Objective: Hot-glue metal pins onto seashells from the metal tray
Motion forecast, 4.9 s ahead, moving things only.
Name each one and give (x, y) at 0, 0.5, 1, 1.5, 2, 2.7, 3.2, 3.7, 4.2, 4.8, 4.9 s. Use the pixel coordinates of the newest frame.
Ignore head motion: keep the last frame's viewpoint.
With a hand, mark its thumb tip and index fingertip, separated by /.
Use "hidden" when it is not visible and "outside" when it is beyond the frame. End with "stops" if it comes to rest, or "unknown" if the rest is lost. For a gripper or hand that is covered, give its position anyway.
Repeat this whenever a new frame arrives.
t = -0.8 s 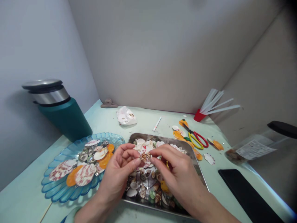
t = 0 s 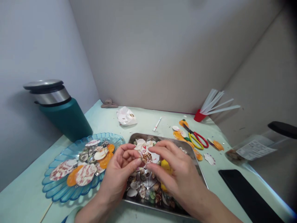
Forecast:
brown speckled seashell: (147, 158) (146, 162) (146, 159) (145, 160) (144, 156) (143, 157) (144, 159) (144, 162) (88, 159) hidden hidden
left hand: (140, 158)/(134, 148) (142, 160)/(136, 150) (140, 158)/(134, 148) (140, 159)/(135, 148) (138, 156)/(133, 146) (137, 156)/(133, 146) (137, 156)/(132, 146) (138, 158)/(132, 148) (83, 158)/(80, 150) (79, 164)/(80, 149) (94, 168)/(96, 151)
right hand: (151, 162)/(148, 153) (150, 163)/(145, 157) (149, 165)/(149, 149) (152, 160)/(147, 156) (151, 160)/(149, 150) (150, 176)/(155, 180) (151, 172)/(154, 177) (162, 159)/(161, 165) (167, 161)/(165, 165) (169, 162)/(167, 164) (170, 161)/(168, 164)

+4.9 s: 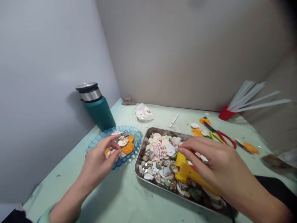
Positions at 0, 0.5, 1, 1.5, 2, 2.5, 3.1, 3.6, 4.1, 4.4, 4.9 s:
yellow hot glue gun: (190, 173) (190, 173) (190, 173) (190, 173) (190, 173) (190, 173) (190, 173) (190, 173) (190, 173) (184, 165) (202, 154)
small metal pin: hidden hidden (158, 157) (168, 156) (169, 156) (164, 154) (155, 149) (156, 149) (156, 149) (157, 149) (157, 146)
left hand: (120, 149)/(121, 137) (148, 161)/(156, 156) (156, 156)/(159, 143) (170, 153)/(164, 138) (168, 158)/(164, 144) (160, 155)/(159, 143) (155, 150)/(152, 140) (156, 149)/(152, 140) (155, 149)/(152, 140) (156, 148)/(151, 140) (156, 146)/(150, 138)
right hand: (185, 149)/(183, 153) (195, 146)/(190, 150) (188, 149)/(186, 154) (171, 162)/(175, 164) (176, 158)/(176, 163) (171, 157)/(169, 160) (166, 161)/(169, 164) (172, 176)/(174, 181) (173, 161)/(177, 166) (195, 179)/(195, 171) (196, 168)/(190, 161)

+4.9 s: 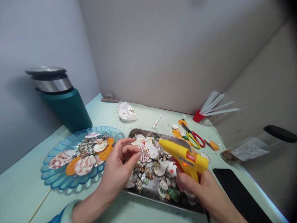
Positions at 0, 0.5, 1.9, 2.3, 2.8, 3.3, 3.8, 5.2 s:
yellow hot glue gun: (185, 157) (177, 170) (177, 170) (176, 172) (178, 172) (176, 173) stops
right hand: (179, 173)/(173, 165) (170, 184)/(164, 165) (170, 183)/(163, 166) (169, 185)/(162, 169) (170, 186)/(163, 168) (169, 188)/(164, 170) (169, 186)/(164, 169) (168, 188)/(163, 172)

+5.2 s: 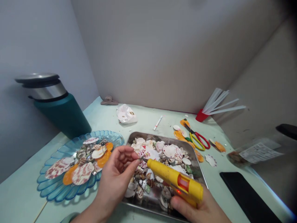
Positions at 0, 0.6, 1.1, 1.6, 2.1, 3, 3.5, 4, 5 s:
yellow hot glue gun: (177, 179) (177, 176) (178, 178) (178, 177) (179, 178) (185, 166) (187, 167) (188, 169) (194, 183)
blue scalloped plate of shells: (81, 166) (81, 166) (81, 166) (81, 166) (81, 166) (81, 166) (58, 186) (32, 209) outside
left hand: (140, 159)/(132, 152) (140, 159)/(131, 151) (141, 159)/(132, 150) (140, 158)/(131, 150) (140, 159)/(131, 150) (66, 186)/(53, 173) unknown
right hand: (170, 199)/(165, 179) (170, 193)/(164, 178) (172, 198)/(165, 176) (172, 194)/(165, 177) (171, 195)/(164, 180) (180, 181)/(179, 173) (181, 179)/(180, 172) (182, 182)/(184, 180) (193, 200)/(184, 196)

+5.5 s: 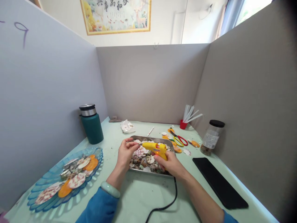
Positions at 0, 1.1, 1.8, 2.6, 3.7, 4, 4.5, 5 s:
yellow hot glue gun: (156, 149) (157, 149) (158, 149) (159, 148) (156, 158) (155, 162) stops
right hand: (154, 155)/(153, 156) (155, 155)/(154, 157) (155, 155)/(154, 157) (157, 154)/(157, 156) (138, 160)/(140, 158) (146, 150)/(146, 152) (150, 145)/(148, 142) (150, 143)/(148, 142)

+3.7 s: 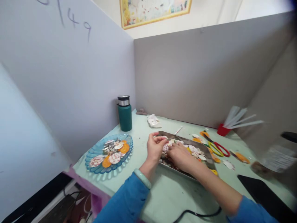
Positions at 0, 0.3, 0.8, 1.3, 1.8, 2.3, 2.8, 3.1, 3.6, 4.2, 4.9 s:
small metal pin: (168, 139) (168, 139) (173, 142) (175, 142) (175, 143) (172, 141) (167, 138) (168, 139) (171, 140) stops
small brownish seashell: hidden hidden hidden hidden hidden hidden hidden (178, 145) (178, 142) (174, 141) (173, 141)
left hand: (167, 140)/(158, 135) (167, 140)/(159, 135) (174, 142)/(165, 136) (176, 143)/(167, 136) (176, 144)/(167, 136) (172, 141)/(163, 135) (166, 138)/(158, 133) (167, 138)/(159, 133) (172, 141)/(163, 135) stops
right hand: (165, 156)/(167, 155) (177, 149)/(175, 151) (184, 144)/(180, 141) (183, 143)/(180, 140) (180, 142)/(177, 141) (182, 142)/(177, 139) (163, 150)/(163, 146) (176, 146)/(176, 145) (180, 143)/(179, 141) (177, 144)/(173, 145) (176, 144)/(173, 144)

